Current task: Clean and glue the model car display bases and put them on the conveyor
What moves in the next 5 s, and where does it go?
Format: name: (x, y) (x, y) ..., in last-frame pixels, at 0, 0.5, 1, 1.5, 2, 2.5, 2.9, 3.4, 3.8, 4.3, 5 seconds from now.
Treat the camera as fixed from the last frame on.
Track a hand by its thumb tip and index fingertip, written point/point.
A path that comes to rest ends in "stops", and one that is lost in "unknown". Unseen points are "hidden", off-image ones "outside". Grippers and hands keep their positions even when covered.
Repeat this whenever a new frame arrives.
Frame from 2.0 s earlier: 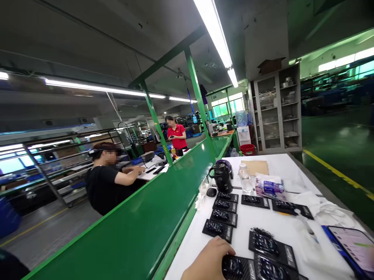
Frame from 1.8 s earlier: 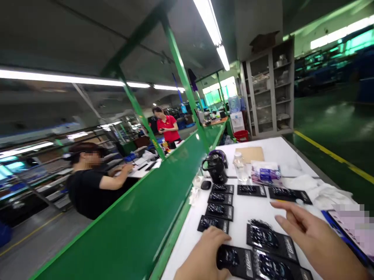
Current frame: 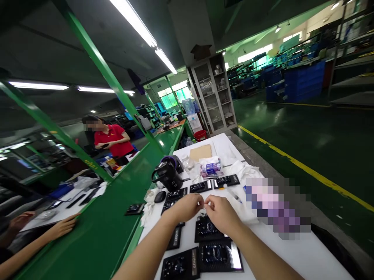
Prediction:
black display base with model car: (180, 265) (180, 265) (180, 265) (180, 265) (180, 265) (180, 265) (180, 265) (180, 265) (180, 268) outside outside
tiny black model car part: (204, 204) (196, 222) (193, 221) (194, 220) (195, 217) (195, 218) (197, 221) (179, 212) (138, 270) outside hidden
left hand: (205, 208)/(202, 208) (195, 224)/(197, 221) (191, 224)/(193, 224) (189, 221)/(191, 221) (191, 222)/(193, 222) (192, 221)/(193, 225) (195, 222)/(194, 228) (175, 216)/(176, 220) (135, 273)/(133, 277) outside outside
right hand: (208, 205)/(205, 209) (196, 223)/(201, 232) (192, 220)/(196, 231) (196, 220)/(198, 230) (197, 217)/(198, 227) (197, 221)/(195, 227) (200, 224)/(199, 232) (195, 235)/(193, 237) outside/(190, 265) outside outside

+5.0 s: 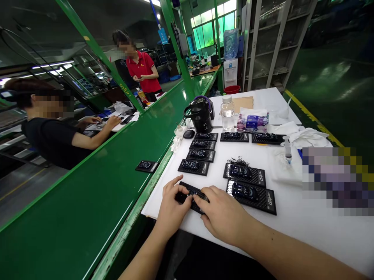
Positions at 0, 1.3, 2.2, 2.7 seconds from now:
left hand: (189, 196)/(188, 195) (189, 194)/(186, 185) (189, 194)/(186, 181) (189, 193)/(186, 180)

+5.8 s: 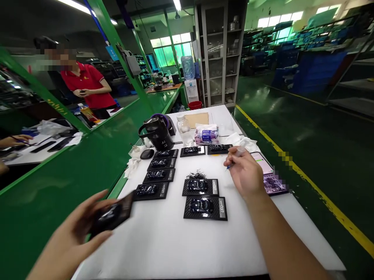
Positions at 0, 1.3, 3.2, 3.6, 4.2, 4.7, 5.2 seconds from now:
black display base with model car: (205, 208) (205, 208) (205, 208) (205, 208) (204, 207) (195, 210) (194, 211)
black display base with model car: (111, 216) (188, 183) (140, 217) (136, 212) stops
clear glue syringe: (235, 159) (228, 165) (228, 159) (229, 156) (232, 155) stops
left hand: (129, 216)/(123, 185) (193, 198)/(192, 170) (128, 231)/(142, 201) (135, 216)/(142, 190) (191, 223)/(195, 201) (179, 220)/(186, 203) (193, 170)/(193, 168)
right hand: (234, 154)/(234, 152) (228, 149)/(222, 176) (223, 148)/(224, 152) (229, 142)/(237, 138) (212, 171)/(206, 171) (209, 174)/(206, 177) (194, 169)/(196, 173)

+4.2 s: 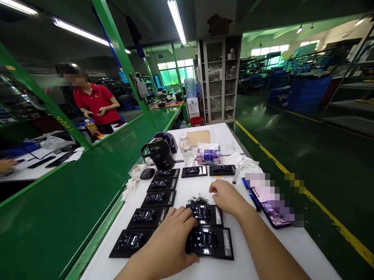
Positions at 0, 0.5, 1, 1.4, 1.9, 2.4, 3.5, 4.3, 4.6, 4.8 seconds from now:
black display base with model car: (209, 242) (199, 245) (198, 247) (198, 247) (198, 247) (198, 247) (198, 247) (194, 260) (191, 276) (189, 276)
tiny black model car part: hidden hidden (196, 198) (191, 198) (192, 201) (193, 202) (192, 203) outside hidden hidden
left hand: (194, 262)/(199, 232) (181, 258)/(189, 236) (197, 198)/(197, 194) (190, 199)/(191, 200) (189, 204)/(192, 201) (192, 203)/(191, 208) (188, 204)/(188, 208) outside (180, 271)/(187, 275) (180, 270)/(186, 275)
right hand: (216, 196)/(209, 196) (213, 199)/(210, 202) (198, 196)/(200, 201) (195, 200)/(195, 201) (195, 205)/(193, 210) (195, 203)/(195, 207) (195, 203)/(194, 206) outside/(206, 256) outside/(192, 270) outside/(189, 273)

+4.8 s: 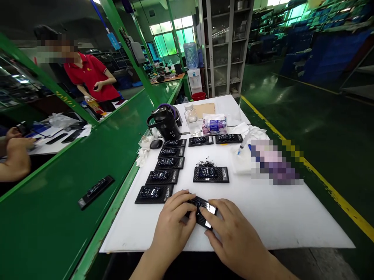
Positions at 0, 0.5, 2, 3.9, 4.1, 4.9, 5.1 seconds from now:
black display base with model car: (96, 191) (96, 191) (96, 191) (96, 191) (103, 191) (141, 190) (212, 170)
clear glue syringe: (243, 145) (243, 145) (243, 145) hidden (241, 146) (256, 133) (259, 143)
left hand: (191, 208)/(197, 211) (190, 206)/(191, 197) (193, 206)/(191, 186) unknown

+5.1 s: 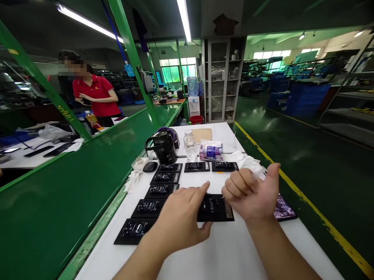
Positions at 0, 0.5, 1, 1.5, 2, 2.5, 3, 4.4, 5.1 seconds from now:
black display base with model car: (213, 208) (211, 211) (211, 210) (211, 210) (210, 208) (202, 179) stops
clear glue syringe: (257, 176) (252, 187) (246, 188) (247, 187) (221, 187) (238, 176) (248, 165) (242, 181) (238, 176)
left hand: (204, 220)/(210, 185) (205, 222)/(207, 188) (206, 221)/(208, 189) (205, 222)/(208, 191) (201, 217)/(206, 191) (200, 183)/(203, 168) (204, 183)/(204, 170) (205, 184)/(200, 186) (190, 185)/(192, 184)
right hand: (279, 159)/(256, 189) (256, 168)/(245, 199) (248, 168)/(242, 199) (249, 167)/(242, 199) (222, 173)/(219, 187) (239, 160)/(239, 162) (247, 161)/(248, 159) (236, 175)/(233, 174) (197, 193)/(196, 197)

